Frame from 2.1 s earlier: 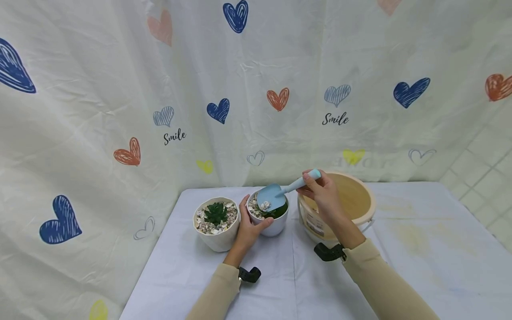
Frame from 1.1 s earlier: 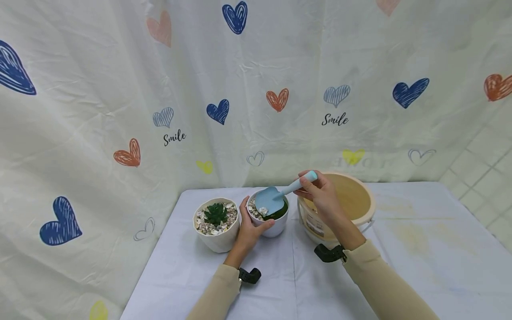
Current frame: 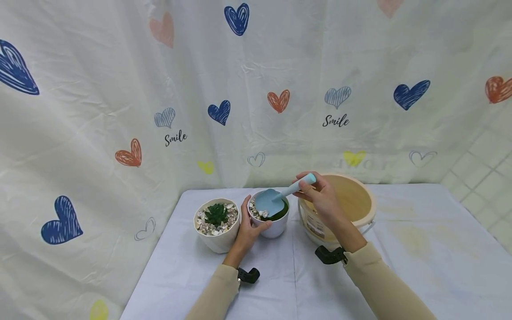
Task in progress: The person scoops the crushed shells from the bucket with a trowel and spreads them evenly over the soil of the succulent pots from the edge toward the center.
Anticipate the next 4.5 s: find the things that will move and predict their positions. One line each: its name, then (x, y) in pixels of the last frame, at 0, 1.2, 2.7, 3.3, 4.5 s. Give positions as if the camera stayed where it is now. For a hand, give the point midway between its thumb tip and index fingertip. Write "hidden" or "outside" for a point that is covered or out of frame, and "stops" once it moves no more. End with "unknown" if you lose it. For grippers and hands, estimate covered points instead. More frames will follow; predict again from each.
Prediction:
light blue garden trowel: (284, 194) (287, 187) (345, 200) (343, 205) (335, 202)
left hand: (267, 207) (265, 207) (317, 202) stops
right hand: (304, 180) (313, 174) (348, 195) (346, 199) (348, 183)

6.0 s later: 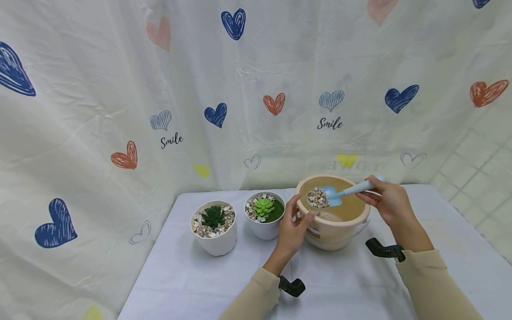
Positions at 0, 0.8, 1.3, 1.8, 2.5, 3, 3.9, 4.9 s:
light blue garden trowel: (345, 192) (338, 184) (321, 183) (304, 187) (289, 191) (287, 194) (288, 192) (291, 190)
left hand: (313, 203) (296, 213) (273, 208) (268, 208) stops
right hand: (376, 178) (370, 170) (352, 168) (332, 171) (312, 174) (310, 176) (310, 175) (316, 173)

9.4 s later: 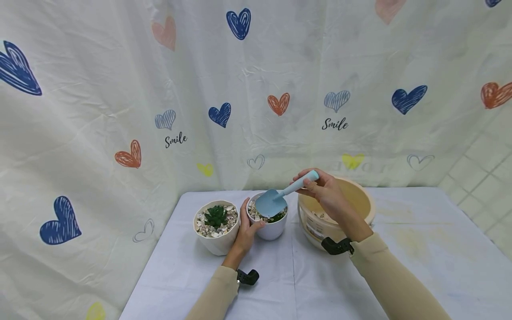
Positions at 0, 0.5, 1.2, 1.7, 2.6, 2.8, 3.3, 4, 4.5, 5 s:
light blue garden trowel: (285, 192) (286, 189) (330, 175) (351, 193) (340, 201) (339, 202) (341, 207) (335, 205) (331, 204) (330, 203)
left hand: (263, 208) (261, 209) (280, 210) (316, 215) (316, 205) stops
right hand: (307, 179) (310, 176) (361, 163) (367, 179) (343, 193) (344, 194) (346, 195) (337, 192) (334, 192) (337, 188)

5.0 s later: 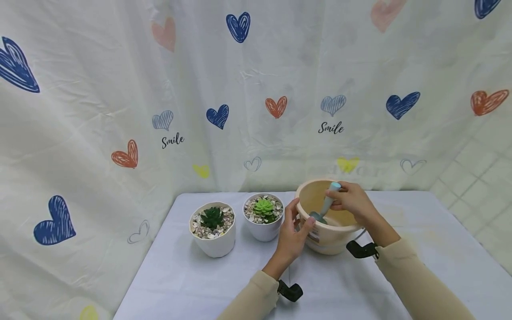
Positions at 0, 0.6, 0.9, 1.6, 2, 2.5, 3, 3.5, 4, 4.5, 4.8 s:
light blue garden trowel: (326, 205) (329, 203) (334, 201) (344, 199) (346, 197) (343, 192) (320, 189) (306, 192) (299, 193) (297, 193) (295, 195)
left hand: (312, 208) (312, 208) (312, 208) (312, 209) (312, 208) (309, 214) (278, 209) (271, 208) (266, 209) stops
right hand: (332, 191) (346, 183) (354, 183) (372, 186) (375, 185) (374, 181) (350, 175) (334, 177) (325, 177) (320, 177) (317, 179)

